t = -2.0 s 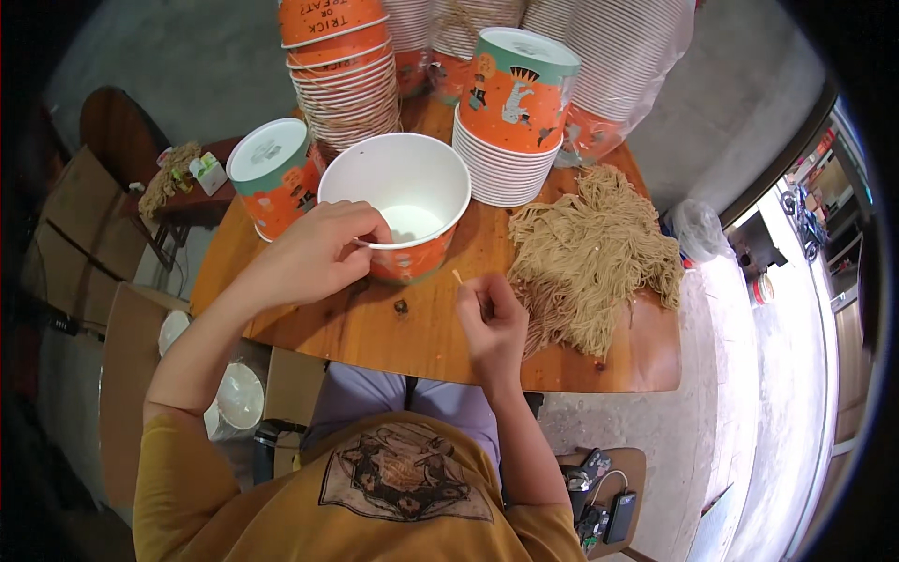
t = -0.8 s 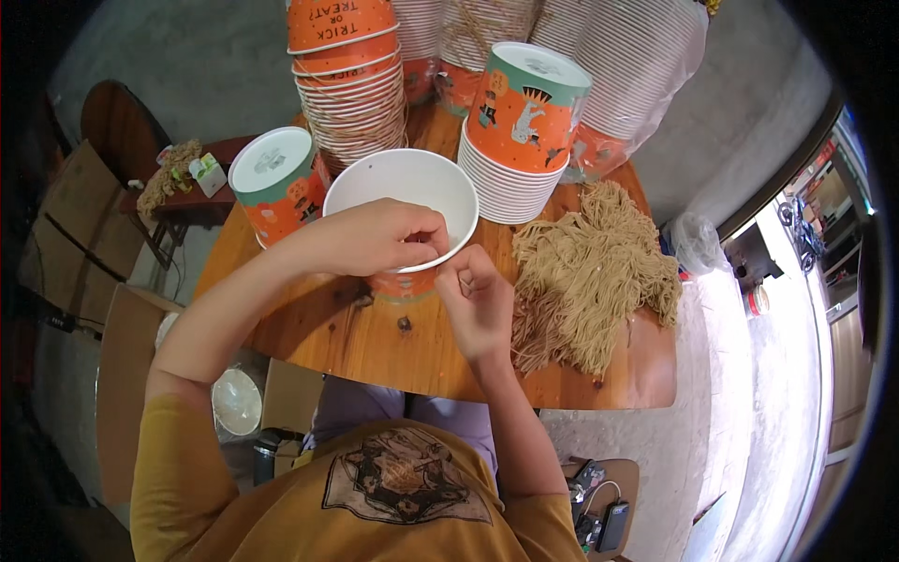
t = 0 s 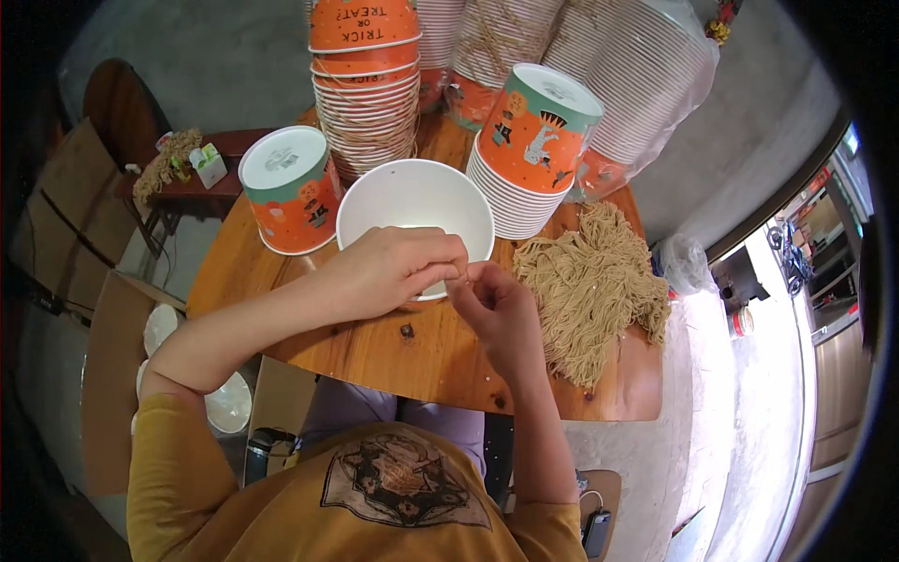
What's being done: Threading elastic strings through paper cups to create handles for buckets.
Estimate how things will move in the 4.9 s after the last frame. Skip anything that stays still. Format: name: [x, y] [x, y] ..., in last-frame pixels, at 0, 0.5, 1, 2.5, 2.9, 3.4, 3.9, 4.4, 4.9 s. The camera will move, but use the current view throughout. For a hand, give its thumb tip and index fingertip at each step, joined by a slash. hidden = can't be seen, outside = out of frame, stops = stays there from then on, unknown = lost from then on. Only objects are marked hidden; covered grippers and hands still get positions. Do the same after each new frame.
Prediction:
orange paper bucket with white inside: [414, 230] [412, 243] [421, 244] stops
left hand: [452, 276]/[449, 271] [457, 296]/[462, 284] [480, 281]/[484, 289] [462, 283]/[475, 274] [461, 282]/[478, 260] [453, 296]/[456, 288] [456, 276]/[455, 277] [456, 279]/[450, 280] [458, 280]/[469, 266]
right hand: [455, 285]/[460, 289] [467, 278]/[464, 287] [491, 280]/[483, 267] [502, 290]/[495, 285] [473, 290]/[483, 287] [472, 286]/[480, 285] [475, 290]/[485, 291] [467, 295]/[480, 295] [474, 295]/[485, 295]

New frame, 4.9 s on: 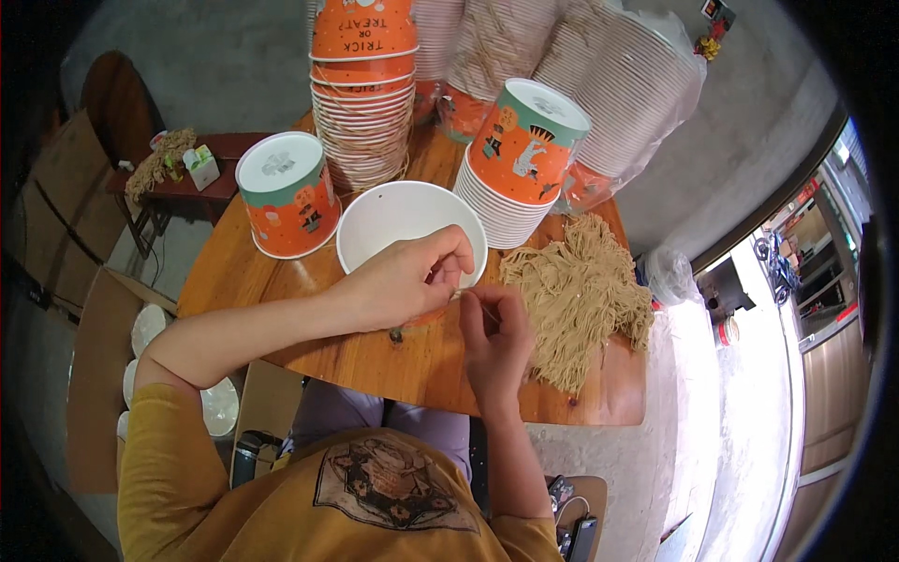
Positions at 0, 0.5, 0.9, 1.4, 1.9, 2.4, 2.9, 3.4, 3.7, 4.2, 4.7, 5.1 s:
left hand: [448, 286]/[458, 272] [456, 291]/[470, 266] [457, 292]/[465, 256] [456, 291]/[461, 258] [454, 289]/[461, 255] [453, 291]/[459, 261] [456, 287]/[456, 261] [458, 289]/[456, 262] [454, 291]/[460, 263] [454, 295]/[460, 280] [453, 286]/[456, 271] [453, 286]/[460, 267]
right hand: [462, 301]/[473, 300] [471, 300]/[481, 293] [474, 302]/[479, 289] [468, 302]/[472, 291] [470, 299]/[483, 286] [467, 296]/[474, 288] [468, 295]/[469, 297] [476, 288]/[469, 291] [478, 286]/[469, 292] [487, 296]/[481, 299] [489, 306]/[490, 300] [463, 307]/[473, 294]

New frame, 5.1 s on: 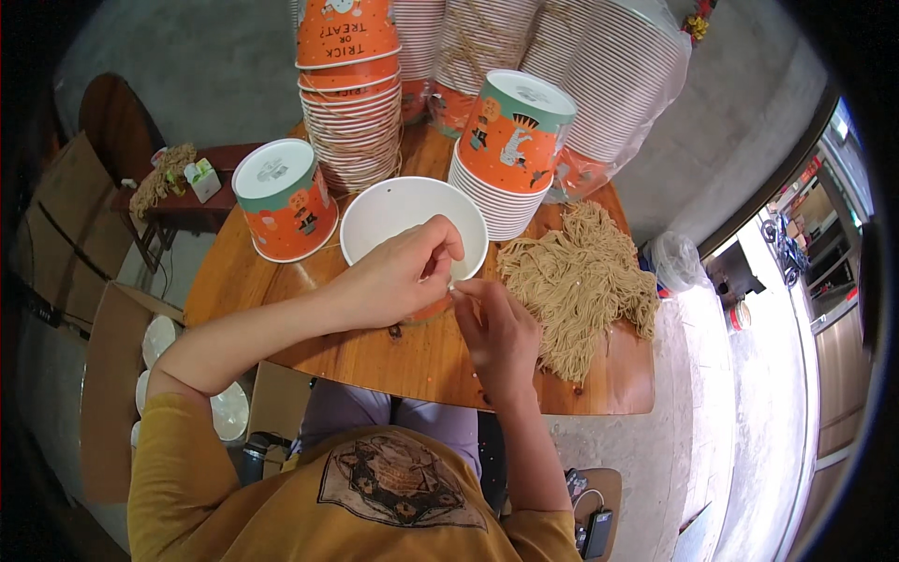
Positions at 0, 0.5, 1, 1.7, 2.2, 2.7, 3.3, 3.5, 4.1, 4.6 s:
orange paper bucket with white inside: [413, 246] [425, 240] [427, 243] [449, 273] [448, 272] [442, 267] [450, 264] [450, 265] [457, 267] [461, 268]
tan string: [452, 285] [451, 288] [451, 290] [410, 275] [420, 272] [412, 267] [397, 259] [393, 262] [413, 263] [416, 263]
left hand: [444, 278]/[449, 258] [442, 278]/[449, 261] [434, 273]/[436, 259] [383, 280]/[383, 271] [388, 284]/[379, 278] [373, 266]/[368, 259] [386, 270]/[384, 271] [382, 272]/[379, 269] [396, 273]/[390, 273] [398, 266]/[389, 261]
right hand: [456, 299]/[464, 285] [453, 310]/[468, 301] [460, 322]/[474, 311] [438, 263]/[444, 264] [448, 261]/[459, 263] [447, 256]/[456, 257] [407, 283]/[404, 281] [400, 279]/[403, 278] [430, 250]/[436, 262] [435, 257]/[436, 264]

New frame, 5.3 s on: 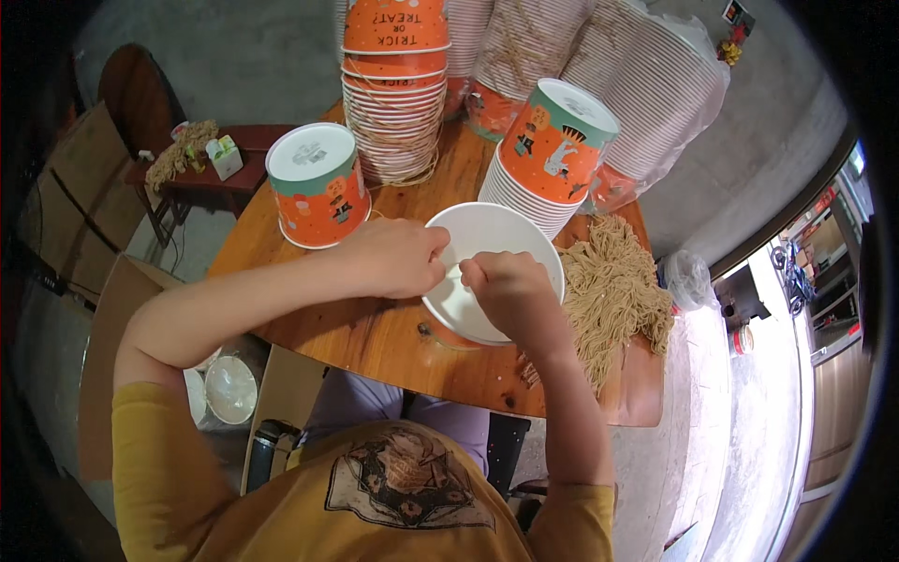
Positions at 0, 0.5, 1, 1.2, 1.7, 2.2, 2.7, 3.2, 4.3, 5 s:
orange paper bucket with white inside: [489, 274] [471, 283] [446, 247] [448, 249] stops
tan string: [452, 267] [448, 269] [504, 240] [504, 261] [530, 264] [512, 285] [520, 277] [525, 273] [517, 252] [518, 252]
left hand: [433, 263]/[423, 258] [419, 253]/[422, 239] [427, 201]/[446, 196] [435, 185]/[452, 177] [480, 385]/[485, 377] [486, 390]/[495, 379] [445, 376]/[448, 365] [452, 358]/[454, 337] [450, 310]/[454, 298] [452, 310]/[457, 298]
right hand: [471, 271]/[478, 279] [463, 274]/[469, 286] [609, 283]/[588, 294] [606, 285]/[589, 304] [599, 300]/[582, 319] [586, 303]/[566, 324] [524, 343]/[539, 321] [465, 363]/[465, 341] [480, 318]/[490, 319] [478, 311]/[488, 310]

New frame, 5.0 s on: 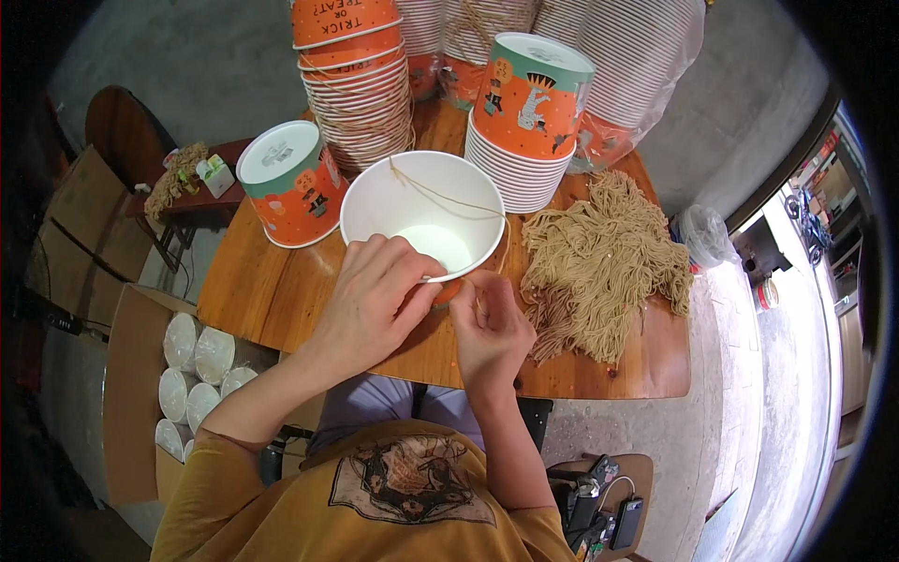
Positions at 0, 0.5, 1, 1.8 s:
tan string: [499, 216] [497, 215] [448, 199] [447, 200]
left hand: [431, 289]/[433, 275] [444, 259]/[446, 267] [446, 258]/[438, 254] [459, 261]/[471, 244]
right hand: [464, 287]/[474, 284] [465, 284]/[477, 286] [481, 286]/[486, 277] [467, 242]/[464, 243]

